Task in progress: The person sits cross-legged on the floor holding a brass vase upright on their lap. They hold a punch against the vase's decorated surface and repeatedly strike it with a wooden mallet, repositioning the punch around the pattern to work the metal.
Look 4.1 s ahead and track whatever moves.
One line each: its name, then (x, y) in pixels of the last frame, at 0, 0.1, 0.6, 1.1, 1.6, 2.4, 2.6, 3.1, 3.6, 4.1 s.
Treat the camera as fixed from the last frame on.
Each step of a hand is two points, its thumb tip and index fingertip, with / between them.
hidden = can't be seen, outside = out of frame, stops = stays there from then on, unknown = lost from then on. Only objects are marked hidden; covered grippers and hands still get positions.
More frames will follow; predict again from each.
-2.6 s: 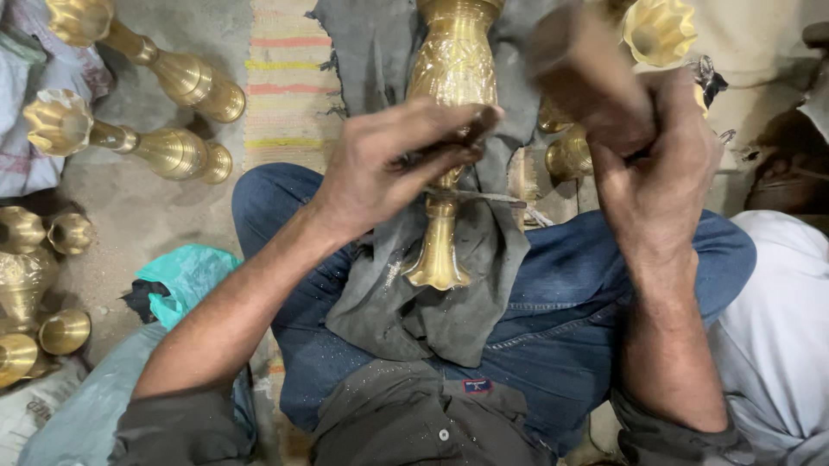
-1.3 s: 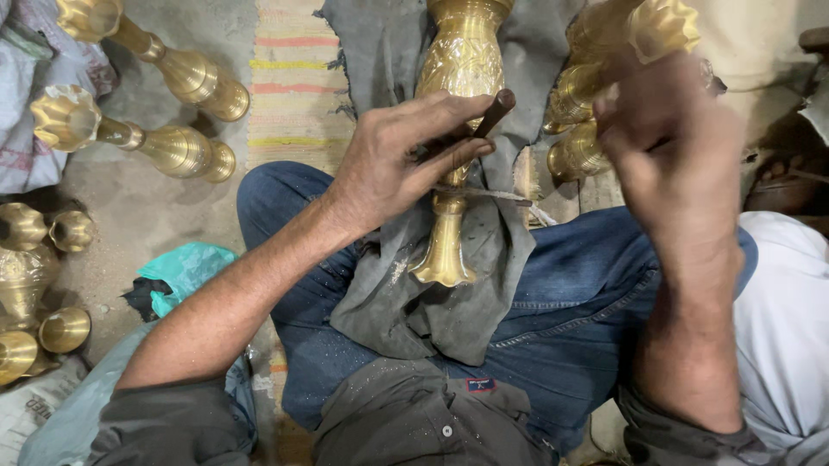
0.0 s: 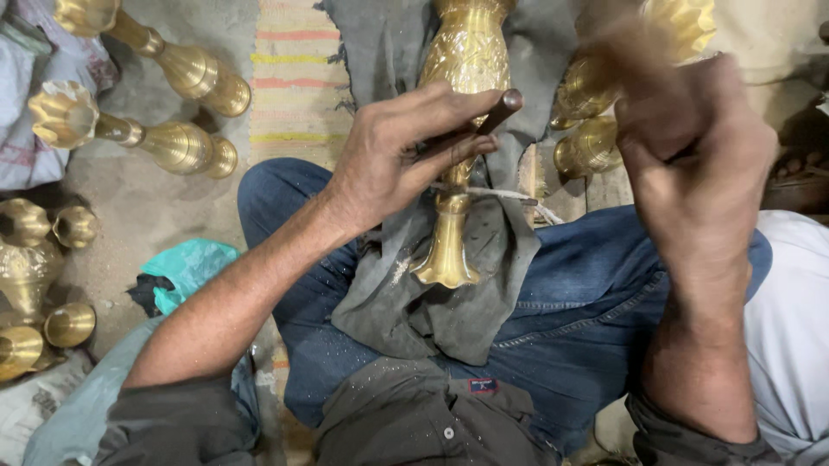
wooden mallet: (648, 80) (587, 100) (611, 90) (704, 79) (631, 85) (691, 75) (617, 92) (670, 79) (569, 104) (479, 18)
metal punch: (495, 116) (492, 123) (495, 118) (496, 121) (479, 109) (490, 115) (489, 115) (490, 117) (479, 132) (363, 121)
left hand: (481, 153)/(492, 104) (483, 152)/(493, 106) (482, 154)/(499, 104) (481, 154)/(503, 100) (475, 146)/(488, 99) (472, 147)/(488, 96) (475, 146)/(489, 94) (475, 150)/(496, 96) (477, 150)/(494, 117) (391, 136)/(378, 99)
right hand: (631, 137)/(665, 113) (632, 135)/(667, 121) (627, 122)/(665, 108) (631, 122)/(675, 99) (633, 126)/(678, 115) (649, 133)/(682, 113) (652, 135)/(683, 118) (630, 130)/(672, 113) (636, 134)/(663, 112) (477, 134)/outside

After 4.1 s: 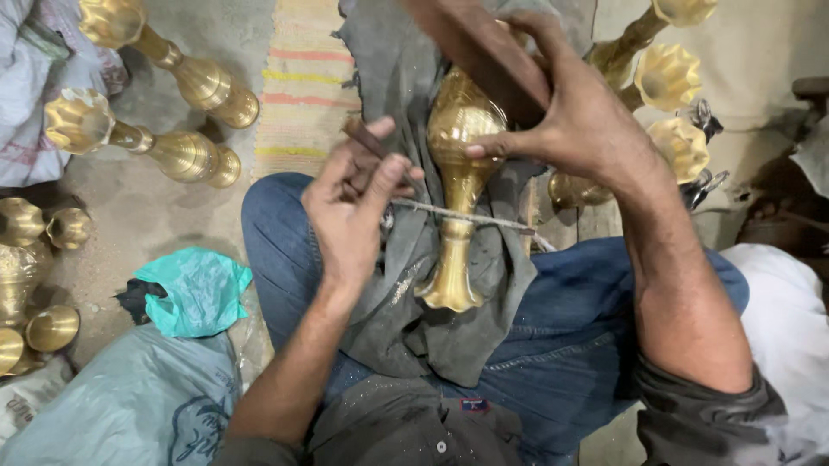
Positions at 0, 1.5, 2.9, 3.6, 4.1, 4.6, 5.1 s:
wooden mallet: (486, 54) (581, 121) (547, 137) (548, 131) (572, 104) (582, 98) (548, 132)
metal punch: (370, 142) (451, 170) (445, 183) (473, 165) (477, 152) (480, 154) (479, 164)
left hand: (397, 158)/(386, 122) (464, 186)/(449, 159) (478, 180)/(477, 150) (479, 180)/(474, 156) (482, 182)/(479, 140) (481, 181)/(476, 152) (483, 181)/(484, 149)
right hand: (478, 161)/(516, 24) (636, 133)/(641, 119) (617, 145)/(635, 120) (616, 151)/(640, 121) (600, 140)/(639, 119) (600, 154)/(634, 126) (616, 148)/(636, 123)

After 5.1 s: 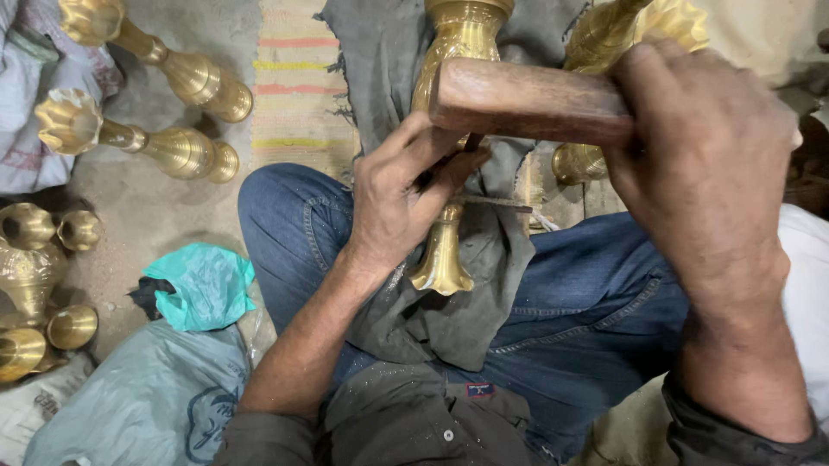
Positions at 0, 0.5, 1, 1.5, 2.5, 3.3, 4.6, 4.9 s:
wooden mallet: (544, 104) (589, 68) (595, 58) (549, 102) (579, 66) (532, 78) (533, 84) (533, 95)
metal punch: (473, 142) (479, 131) (484, 130) (480, 143) (486, 135) (436, 133) (439, 137) (437, 142)
left hand: (479, 161)/(478, 126) (478, 164)/(475, 118) (482, 162)/(482, 121) (485, 164)/(486, 128) (481, 168)/(486, 127) (458, 144)/(449, 116) (453, 152)/(438, 126) (452, 150)/(440, 129)
right hand: (617, 116)/(636, 87) (610, 110)/(633, 81) (597, 110)/(616, 90) (606, 123)/(628, 96) (602, 122)/(624, 108) (573, 134)/(593, 93) (633, 127)/(636, 89) (632, 124)/(639, 84)

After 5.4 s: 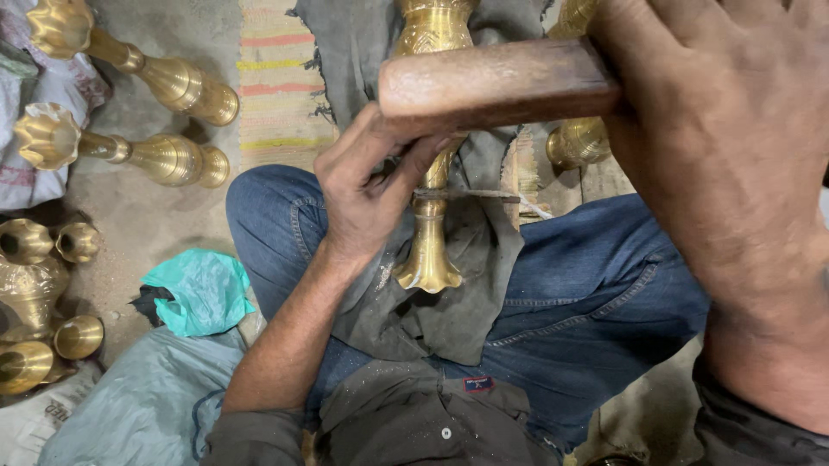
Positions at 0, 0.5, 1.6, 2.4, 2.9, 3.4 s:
wooden mallet: (508, 85) (519, 59) (512, 81) (512, 54) (502, 100) hidden
metal punch: (417, 142) (428, 121) hidden (436, 109) (434, 116) (432, 122)
right hand: (613, 96)/(622, 53) (608, 92)/(628, 39) (631, 96)/(630, 43) (619, 95)/(637, 65) (601, 99)/(607, 62) unknown

